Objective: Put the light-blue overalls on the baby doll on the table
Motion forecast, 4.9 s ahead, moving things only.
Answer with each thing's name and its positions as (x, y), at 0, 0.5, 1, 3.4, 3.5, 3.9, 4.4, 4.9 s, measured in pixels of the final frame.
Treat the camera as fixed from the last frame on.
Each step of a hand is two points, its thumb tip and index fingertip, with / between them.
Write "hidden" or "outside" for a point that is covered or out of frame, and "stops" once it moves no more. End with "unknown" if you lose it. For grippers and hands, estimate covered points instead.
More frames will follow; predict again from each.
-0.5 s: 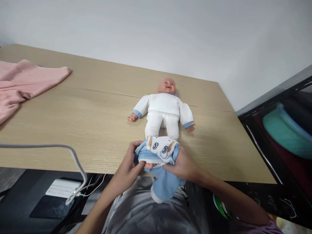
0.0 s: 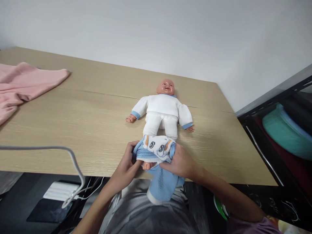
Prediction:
light-blue overalls: (160, 164) (160, 160) (162, 149) (171, 142) (171, 140) (171, 139) (172, 153) (172, 160)
left hand: (143, 154)/(142, 145) (143, 154)/(144, 144) (143, 147)/(142, 140) (167, 140)/(171, 141) (158, 143)/(166, 142) (162, 144)/(166, 144) (173, 153)/(178, 148) (168, 160)/(171, 148)
right hand: (157, 162)/(153, 147) (160, 157)/(156, 145) (163, 149)/(156, 138) (188, 146)/(174, 140) (187, 139)/(174, 138) (178, 152)/(170, 133) (175, 159)/(175, 151) (183, 168)/(183, 158)

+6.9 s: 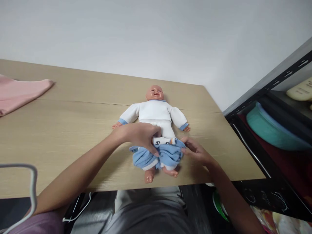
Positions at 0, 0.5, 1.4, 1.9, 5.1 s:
light-blue overalls: (159, 153) (157, 146) (157, 142) (153, 140) (154, 134)
left hand: (157, 156)/(156, 141) (149, 138)/(149, 133) (149, 134)/(149, 128) (143, 121)/(140, 123) (138, 117)/(141, 115)
right hand: (180, 150)/(180, 147) (172, 131)/(173, 131) (168, 123)/(170, 126) (168, 125)/(169, 126) (172, 121)/(170, 120)

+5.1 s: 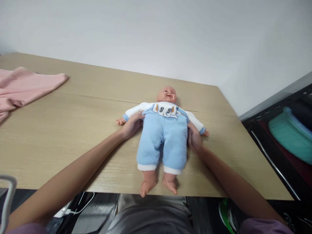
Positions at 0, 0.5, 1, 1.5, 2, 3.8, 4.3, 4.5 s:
left hand: (148, 116)/(151, 113) (148, 111)/(146, 114) (144, 107)/(142, 111) (142, 110)/(141, 112) (141, 115)/(141, 115) unknown
right hand: (184, 123)/(182, 122) (186, 119)/(186, 120) (182, 111)/(185, 110) (139, 112)/(131, 112) (146, 104)/(139, 100) (161, 101)/(169, 103) (162, 101)/(170, 103) (163, 101)/(171, 102)

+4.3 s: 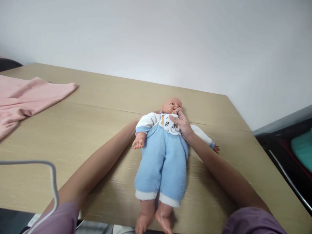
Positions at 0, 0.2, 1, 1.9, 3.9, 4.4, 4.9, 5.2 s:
right hand: (168, 117)/(177, 116) (169, 117)/(178, 116) (178, 124)/(182, 127) (209, 141)/(215, 131) (197, 131)/(194, 134) unknown

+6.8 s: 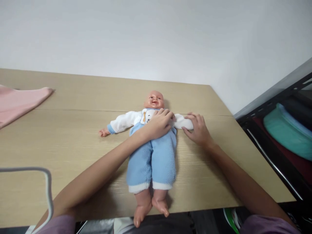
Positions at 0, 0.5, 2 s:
light-blue overalls: (154, 151) (153, 152) (134, 147)
baby doll: (154, 138) (153, 139) (136, 129)
left hand: (168, 125)/(174, 122) (179, 128)/(182, 115) (122, 94)/(141, 100)
right hand: (184, 128)/(184, 118) (188, 127)/(193, 118) (151, 123)/(149, 125)

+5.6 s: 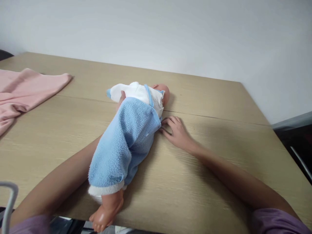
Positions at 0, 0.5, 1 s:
right hand: (161, 130)/(161, 128) (189, 147)/(187, 145) (192, 146)/(191, 145)

